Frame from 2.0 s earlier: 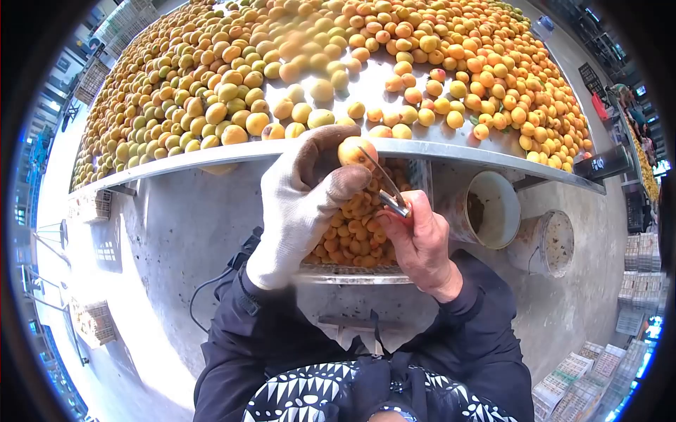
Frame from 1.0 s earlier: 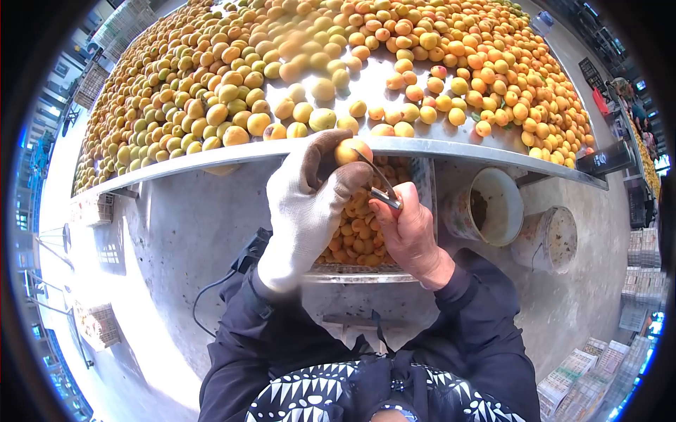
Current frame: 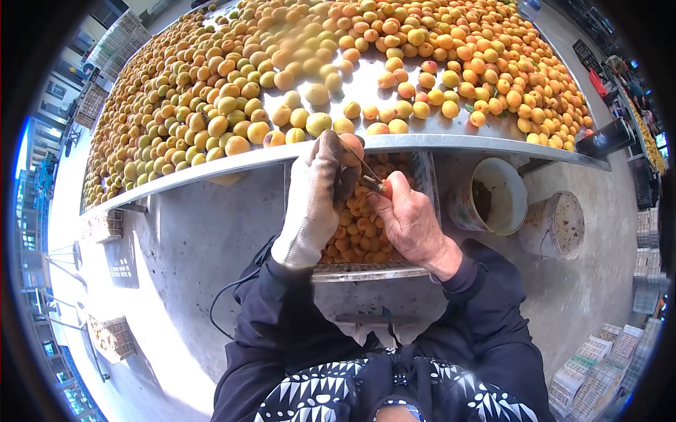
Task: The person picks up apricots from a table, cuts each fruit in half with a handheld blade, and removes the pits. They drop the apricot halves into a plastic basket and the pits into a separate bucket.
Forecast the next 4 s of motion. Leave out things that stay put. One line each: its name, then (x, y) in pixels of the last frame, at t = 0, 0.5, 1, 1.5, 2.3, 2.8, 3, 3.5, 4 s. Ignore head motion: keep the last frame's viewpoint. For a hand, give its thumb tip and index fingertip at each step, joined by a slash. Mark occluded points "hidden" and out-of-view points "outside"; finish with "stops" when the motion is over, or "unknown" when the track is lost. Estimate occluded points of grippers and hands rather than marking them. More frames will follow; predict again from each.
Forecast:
red-handled curved knife: (373, 179) (376, 179) (379, 179) (384, 178) (388, 176) (432, 156) (416, 143) (447, 137) (431, 151)
orange apricot: (350, 149) (354, 148) (347, 145) (355, 142) (369, 147) (365, 151) (390, 176) (389, 177) (382, 179)
orange apricot half: hidden hidden hidden hidden hidden hidden hidden (420, 170) (397, 195)
left hand: (324, 137)/(352, 148) (324, 133)/(356, 141) (356, 141)/(347, 131) (364, 135)/(366, 135) (361, 135)/(377, 147) (372, 151)/(373, 148) (407, 199)/(397, 163) (404, 193)/(397, 158) (402, 199)/(387, 163)

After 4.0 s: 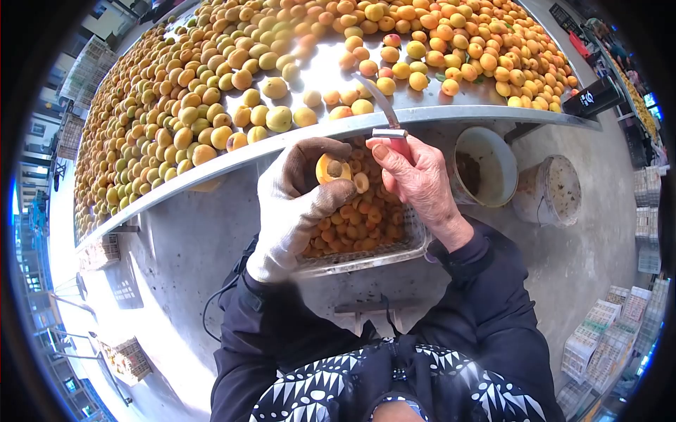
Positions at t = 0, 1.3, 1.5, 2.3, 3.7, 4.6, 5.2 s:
red-handled curved knife: (392, 129) (372, 139) (371, 143) (388, 144) (473, 108) (444, 103) (442, 101)
orange apricot: (333, 170) (344, 192) (349, 196) (362, 194) hidden hidden hidden
left hand: (354, 189)/(339, 150) (362, 198)/(339, 171) (364, 201)/(344, 179) (383, 218)/(361, 170) (341, 134)/(341, 117) (304, 108)/(304, 92) (304, 119)/(307, 105)
right hand: (378, 146)/(373, 156) (368, 170)/(354, 184) (367, 166)/(357, 190) (378, 188)/(371, 192) (462, 128)/(467, 127) (438, 127)/(442, 119) (435, 124)/(438, 119)

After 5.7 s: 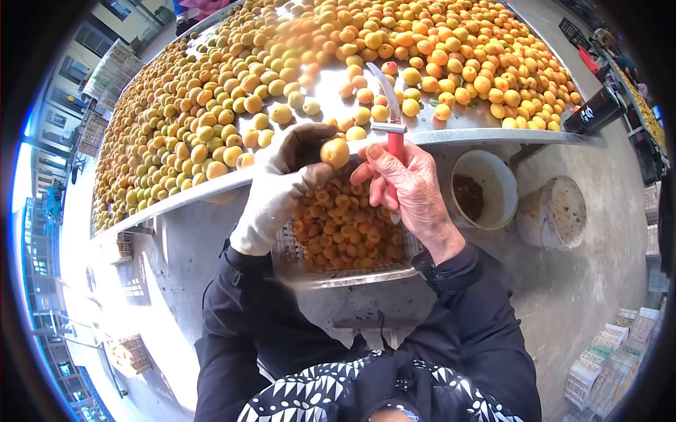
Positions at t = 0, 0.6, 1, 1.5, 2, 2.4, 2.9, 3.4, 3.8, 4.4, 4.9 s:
red-handled curved knife: (393, 123) (374, 131) (376, 125) (360, 130) (333, 184) (325, 189) (323, 197) (320, 192) (320, 187) (330, 184) (333, 184)
yellow-green apricot: (335, 153) (339, 168) (337, 167) (320, 170) (281, 159) (273, 161) (269, 169) (279, 165) (285, 160) (295, 159) (299, 158)
left hand: (333, 167)/(328, 131) (349, 186)/(340, 148) (337, 175)/(338, 155) (330, 189)/(323, 155) (293, 170)/(288, 142) (291, 173)/(277, 145) (295, 179)/(272, 155) (284, 160)/(289, 153) (284, 153)/(293, 143) (292, 144)/(310, 143) (294, 149)/(315, 156)
right hand: (370, 151)/(364, 155) (357, 156)/(353, 165) (353, 157)/(348, 161) (357, 145)/(348, 170) (324, 206)/(331, 196) (316, 212)/(325, 203) (313, 217)/(325, 211) (314, 212)/(324, 207) (312, 204)/(326, 201) (324, 200)/(339, 198) (328, 198)/(343, 195)

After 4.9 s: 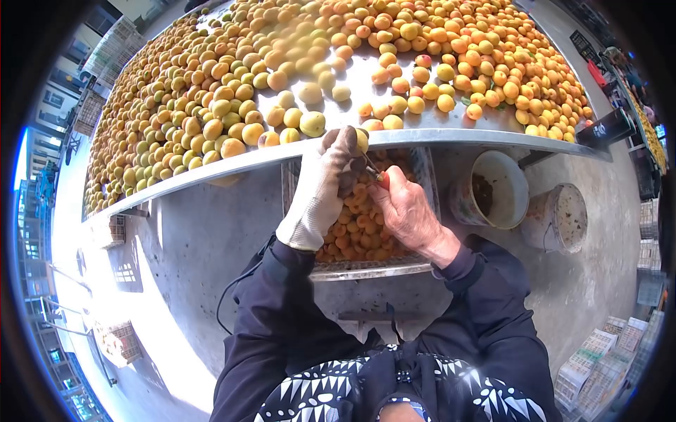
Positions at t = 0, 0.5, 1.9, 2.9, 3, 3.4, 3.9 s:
red-handled curved knife: (376, 172) (380, 172) (386, 180) (399, 140) (392, 141) (383, 140) (382, 147)
left hand: (346, 130)/(364, 141) (369, 139)/(359, 133) (336, 126)/(372, 147) (373, 143)/(385, 146) (362, 138)/(382, 146) (359, 140)/(376, 149) (363, 144)/(381, 153)
right hand: (371, 186)/(385, 185) (375, 186)/(388, 185) (386, 189)/(399, 187) (383, 151)/(392, 151) (378, 152)/(389, 153) (370, 150)/(383, 155) (374, 156)/(387, 160)

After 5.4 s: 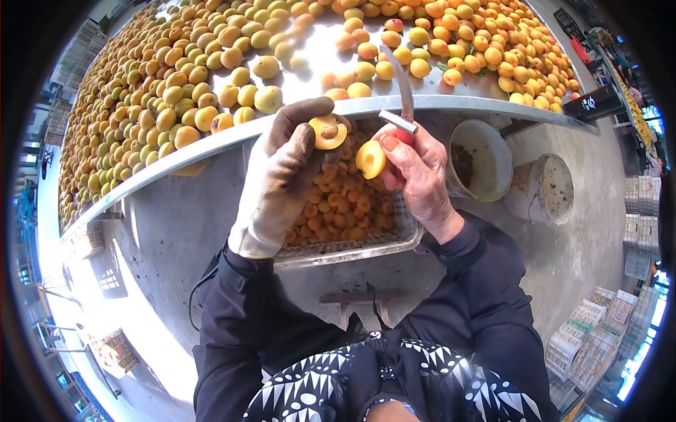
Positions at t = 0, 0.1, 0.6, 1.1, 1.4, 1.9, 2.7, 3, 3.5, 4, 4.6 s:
red-handled curved knife: (402, 118) (391, 121) (397, 110) (401, 109) (397, 109) (383, 100) (438, 105) (424, 104) (430, 98) (493, 94) (478, 104)
yellow-green apricot: (327, 132) (326, 129) (353, 134) (355, 146) (351, 149) (343, 133) (360, 134) (383, 140) (353, 139) (366, 149) (371, 154)
left hand: (302, 124)/(325, 107) (309, 128)/(322, 102) (354, 145)/(345, 114) (358, 160)/(355, 132) (356, 164)/(351, 136) (331, 150)/(332, 115) (362, 144)/(357, 127) (377, 146)/(377, 127) (334, 116)/(370, 120) (340, 122)/(377, 128) (353, 142)/(371, 125)
right hand: (386, 138)/(378, 143) (378, 143)/(370, 148) (364, 135)/(365, 129) (375, 134)/(368, 144) (371, 134)/(366, 145) (364, 116)/(361, 145) (413, 127)/(417, 133) (398, 132)/(393, 137) (403, 114)/(401, 123) (477, 70)/(451, 125) (445, 82)/(431, 135)

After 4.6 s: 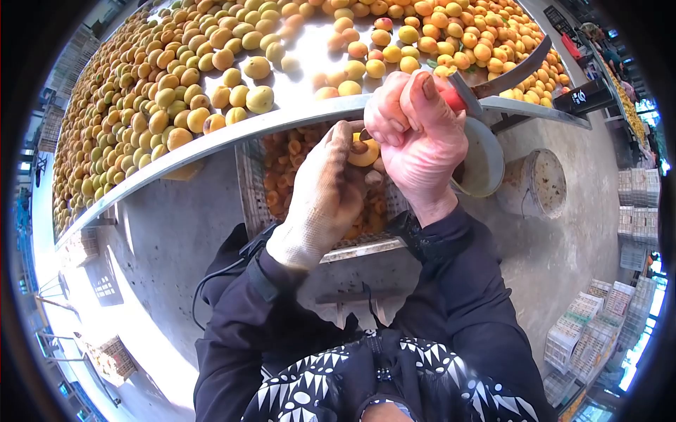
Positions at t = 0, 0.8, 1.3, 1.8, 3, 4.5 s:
red-handled curved knife: (467, 95) (435, 90) (421, 96) (424, 100) (408, 123) (369, 105)
yellow-green apricot: (362, 150) (349, 161) (344, 168) (346, 171) hidden hidden
left hand: (344, 138)/(362, 122) (329, 128)/(347, 139) (320, 128)/(345, 147) (335, 127)/(343, 150) (343, 127)/(359, 156) (325, 114)/(337, 100)
right hand: (433, 74)/(422, 127) (410, 71)/(402, 121) (398, 77)/(395, 125) (402, 80)/(397, 125) (362, 109)/(373, 148) (345, 121)/(335, 142)

